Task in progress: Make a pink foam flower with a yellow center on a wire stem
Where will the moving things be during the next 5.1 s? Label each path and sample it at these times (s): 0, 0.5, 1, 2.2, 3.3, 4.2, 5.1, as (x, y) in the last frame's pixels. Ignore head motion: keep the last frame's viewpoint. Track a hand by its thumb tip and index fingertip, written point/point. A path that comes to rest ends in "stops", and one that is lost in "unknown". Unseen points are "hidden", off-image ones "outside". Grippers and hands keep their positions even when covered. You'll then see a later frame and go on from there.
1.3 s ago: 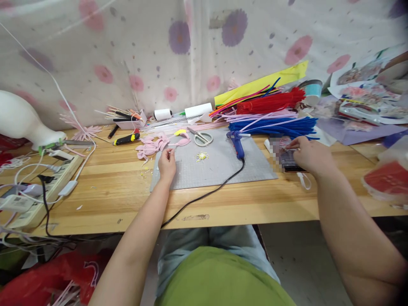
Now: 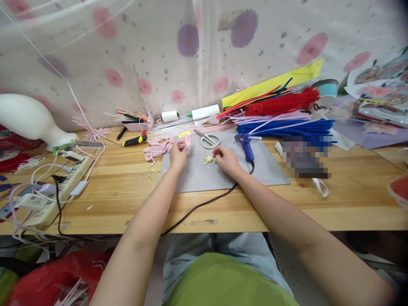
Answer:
pink pipe-cleaner petal: (187, 140) (200, 142) (171, 147) stops
left hand: (187, 148)/(185, 144) (203, 153)/(197, 150) (180, 155)/(169, 151) (206, 160)/(205, 154) (200, 160)/(200, 160) (210, 168)/(207, 160) (213, 162)/(207, 155)
right hand: (217, 156)/(213, 154) (196, 147)/(201, 139) (217, 149)/(217, 147) (220, 153)/(218, 149) (205, 162)/(206, 150) (215, 166)/(207, 158) (214, 165)/(206, 153)

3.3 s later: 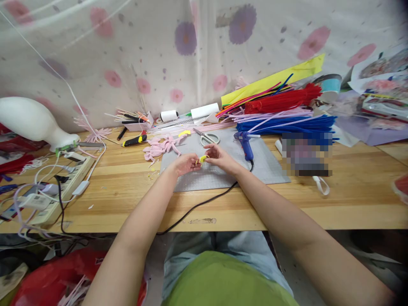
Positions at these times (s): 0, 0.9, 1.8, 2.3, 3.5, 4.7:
yellow flower center with stamens: (202, 160) (211, 165) (212, 164) (208, 153) (206, 156) (206, 156)
left hand: (199, 159)/(199, 159) (209, 167)/(206, 159) (211, 161)/(206, 154) (204, 153)/(200, 143) (178, 153)/(178, 153) (169, 152)/(171, 157)
right hand: (204, 161)/(204, 149) (213, 165)/(206, 157) (213, 164)/(205, 152) (213, 148)/(216, 141) unknown

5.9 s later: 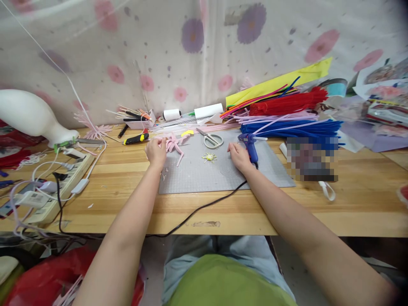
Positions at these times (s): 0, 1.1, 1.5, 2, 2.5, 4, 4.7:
long dark wire stem: hidden hidden hidden hidden (170, 106) (153, 184) (149, 188)
left hand: (164, 139)/(165, 143) (149, 147)/(151, 143) (174, 134)/(176, 130) (159, 140)/(162, 139) (167, 139)/(171, 137) (182, 154)/(182, 157) (181, 157)/(184, 154)
right hand: (230, 144)/(228, 152) (228, 149)/(227, 152) (210, 134)/(207, 135) (197, 120)/(195, 121) (201, 112)/(200, 114) (288, 153)/(285, 147) (253, 167)/(247, 168)

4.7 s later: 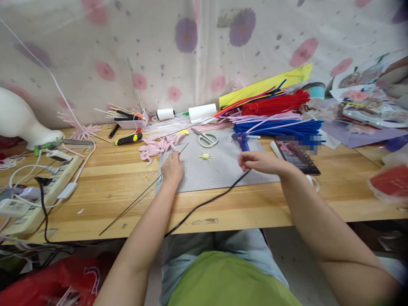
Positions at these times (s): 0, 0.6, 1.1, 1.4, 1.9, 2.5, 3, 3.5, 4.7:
long dark wire stem: (145, 190) (145, 190) (143, 190) (143, 191) (142, 188) (142, 188) (141, 188) (142, 188) (138, 196)
right hand: (247, 165)/(242, 166) (213, 156)/(210, 157) (294, 150)/(287, 147) (303, 153)/(295, 150) (255, 168)/(249, 170) (292, 154)/(296, 143) (298, 164)/(302, 145) (293, 153)/(292, 151) (214, 151)/(212, 152)

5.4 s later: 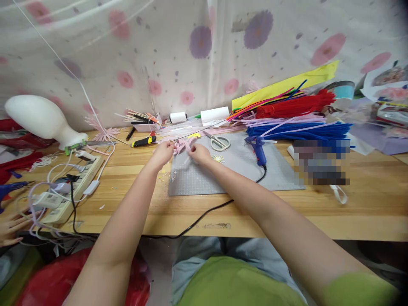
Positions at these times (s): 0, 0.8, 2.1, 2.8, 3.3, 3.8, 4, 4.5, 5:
pink pipe-cleaner petal: (188, 148) (215, 152) (214, 141) (197, 138) (181, 142) (194, 147) (195, 148) (198, 149) (200, 152)
long dark wire stem: (158, 174) (194, 209) (199, 215) (211, 207) (226, 174) (235, 181) (238, 216) (236, 218) (239, 221)
left hand: (174, 147)/(177, 149) (218, 152)/(214, 155) (208, 151)/(210, 150) (201, 137)/(199, 141) (179, 138)/(181, 139) (195, 148)/(196, 150) (198, 151)/(197, 151) (199, 152)/(199, 151) (201, 153)/(200, 153)
right hand: (188, 152)/(191, 153) (212, 148)/(218, 149) (211, 142)/(214, 141) (203, 142)/(205, 144) (203, 160)/(204, 162) (213, 156)/(212, 157) (206, 164)/(210, 169) (204, 167)/(207, 171) (206, 167)/(208, 172)

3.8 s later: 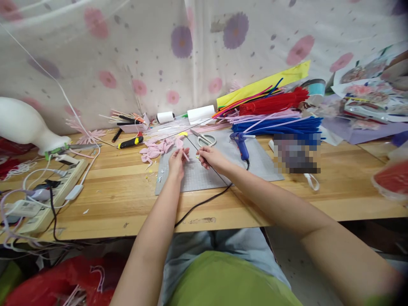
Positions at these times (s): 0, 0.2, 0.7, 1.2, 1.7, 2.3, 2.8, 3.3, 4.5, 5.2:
pink pipe-cleaner petal: (180, 146) (181, 147) (185, 147) (186, 151) (187, 150) (187, 148) (187, 151) (177, 149) (151, 141) (144, 140)
long dark wire stem: (220, 177) (224, 210) (222, 212) (226, 215) (225, 216) (226, 215) (226, 215) (215, 208) (194, 179) (192, 168)
left hand: (182, 147)/(182, 148) (184, 149)/(183, 150) (186, 151)/(186, 150) (188, 151)/(187, 152) (190, 151)/(188, 151) (188, 150)/(190, 149) (188, 150)/(189, 148) (179, 150)/(180, 147) (152, 139)/(153, 137) (146, 138)/(146, 134)
right hand: (199, 153)/(198, 155) (193, 162)/(196, 166) (191, 165)/(194, 169) (193, 165)/(196, 169) (194, 165)/(197, 169) (194, 165)/(197, 169) (193, 165)/(197, 169) (194, 161)/(200, 168) (189, 171)/(189, 174) (193, 171)/(195, 173)

